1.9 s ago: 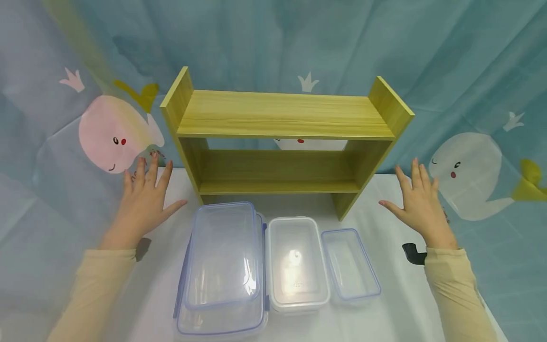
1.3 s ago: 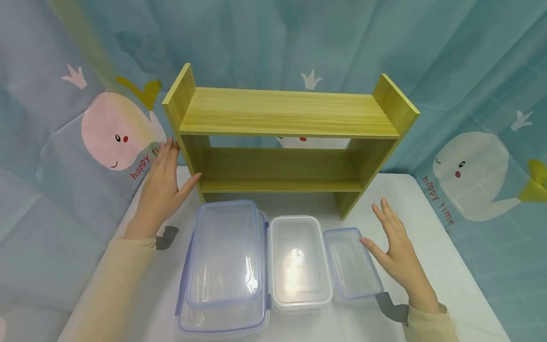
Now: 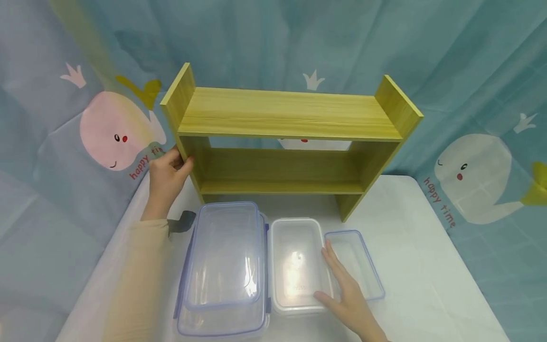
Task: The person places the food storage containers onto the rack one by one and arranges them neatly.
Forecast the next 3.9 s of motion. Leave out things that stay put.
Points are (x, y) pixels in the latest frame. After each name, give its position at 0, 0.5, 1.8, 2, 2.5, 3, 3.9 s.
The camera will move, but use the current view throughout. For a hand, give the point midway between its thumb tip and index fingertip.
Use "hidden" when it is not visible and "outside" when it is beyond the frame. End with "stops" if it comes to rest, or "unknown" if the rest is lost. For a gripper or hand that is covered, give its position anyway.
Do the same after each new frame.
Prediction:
clear container with white-rimmed lid: (299, 265) (299, 265) (299, 264) (298, 264) (299, 260) (300, 255) (309, 230)
right hand: (314, 275) (314, 274) (309, 282) (310, 280) (310, 275) (312, 271) (326, 255)

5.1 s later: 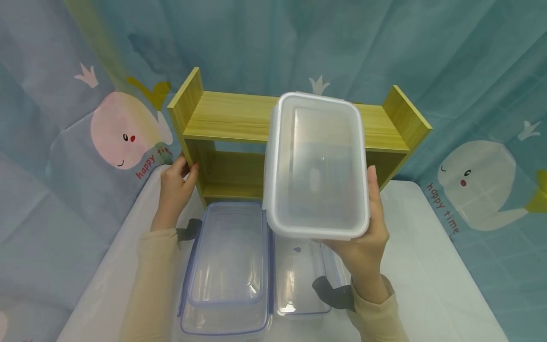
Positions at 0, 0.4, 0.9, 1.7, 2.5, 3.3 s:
clear container with white-rimmed lid: (317, 167) (295, 136) (269, 113) (256, 104) (236, 93) (222, 89)
right hand: (339, 201) (320, 161) (291, 116) (276, 126) (250, 111) (244, 107)

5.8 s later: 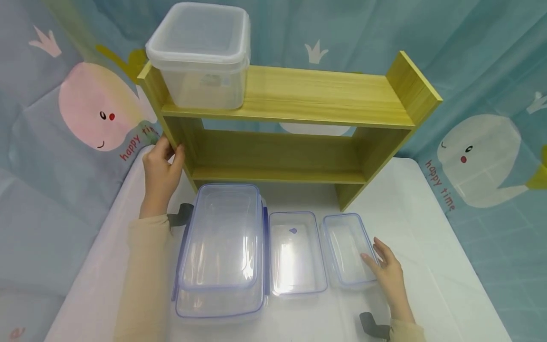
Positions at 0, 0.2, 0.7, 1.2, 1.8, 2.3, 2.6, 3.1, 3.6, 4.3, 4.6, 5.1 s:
small clear container with blue-rimmed lid: (350, 251) (350, 251) (350, 250) (350, 251) (348, 251) (350, 248) (352, 245) (354, 240) (356, 234) (359, 227) (363, 224) (371, 215)
right hand: (366, 249) (366, 248) (366, 251) (362, 268) (357, 270) (359, 267) (361, 265) (365, 261) (367, 258) (372, 257) (376, 254) (386, 251)

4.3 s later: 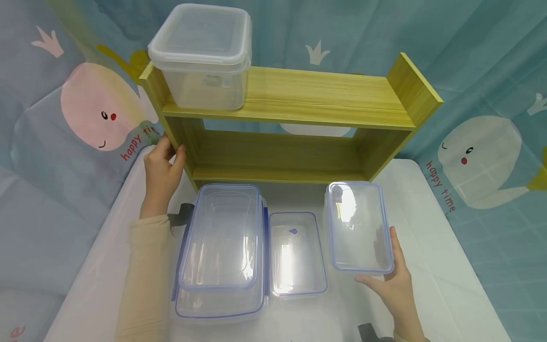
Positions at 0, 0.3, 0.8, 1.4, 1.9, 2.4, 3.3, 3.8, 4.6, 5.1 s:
small clear container with blue-rimmed lid: (359, 228) (364, 224) (371, 216) (372, 200) (373, 179) (362, 154) (346, 96) (338, 95) (330, 91) (315, 83)
right hand: (372, 257) (376, 254) (386, 252) (388, 239) (387, 221) (381, 195) (371, 123) (365, 111) (351, 118) (333, 106)

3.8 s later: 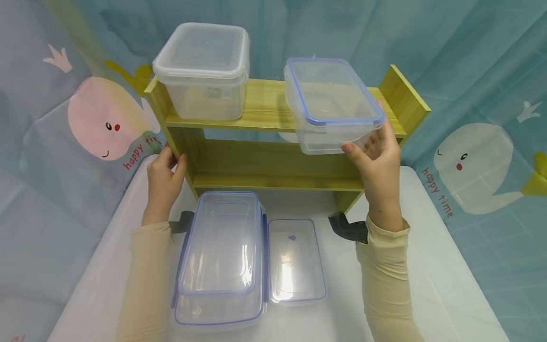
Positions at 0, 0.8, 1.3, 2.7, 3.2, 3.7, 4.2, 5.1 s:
small clear container with blue-rimmed lid: (331, 105) (323, 101) (309, 94) (288, 80) stops
right hand: (355, 119) (342, 126) (326, 115) (305, 104) (320, 130) (319, 193) (321, 229) (314, 251)

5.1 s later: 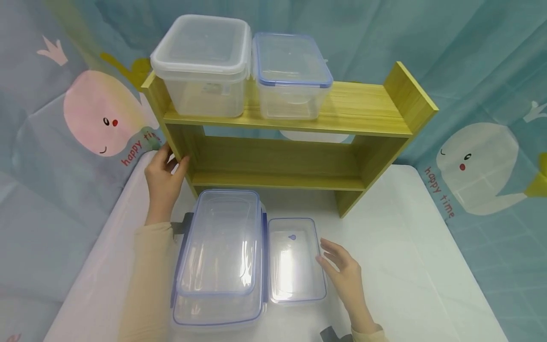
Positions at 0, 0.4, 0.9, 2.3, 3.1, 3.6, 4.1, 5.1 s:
clear container with blue valve on lid: (296, 260) (296, 260) (296, 260) (297, 260) (300, 254) (311, 240) (320, 234) (336, 216)
left hand: (176, 149) (177, 152) (177, 154) (176, 157) stops
right hand: (316, 252) (315, 253) (313, 255) (309, 282) (313, 271) (325, 263) (335, 261) (350, 249)

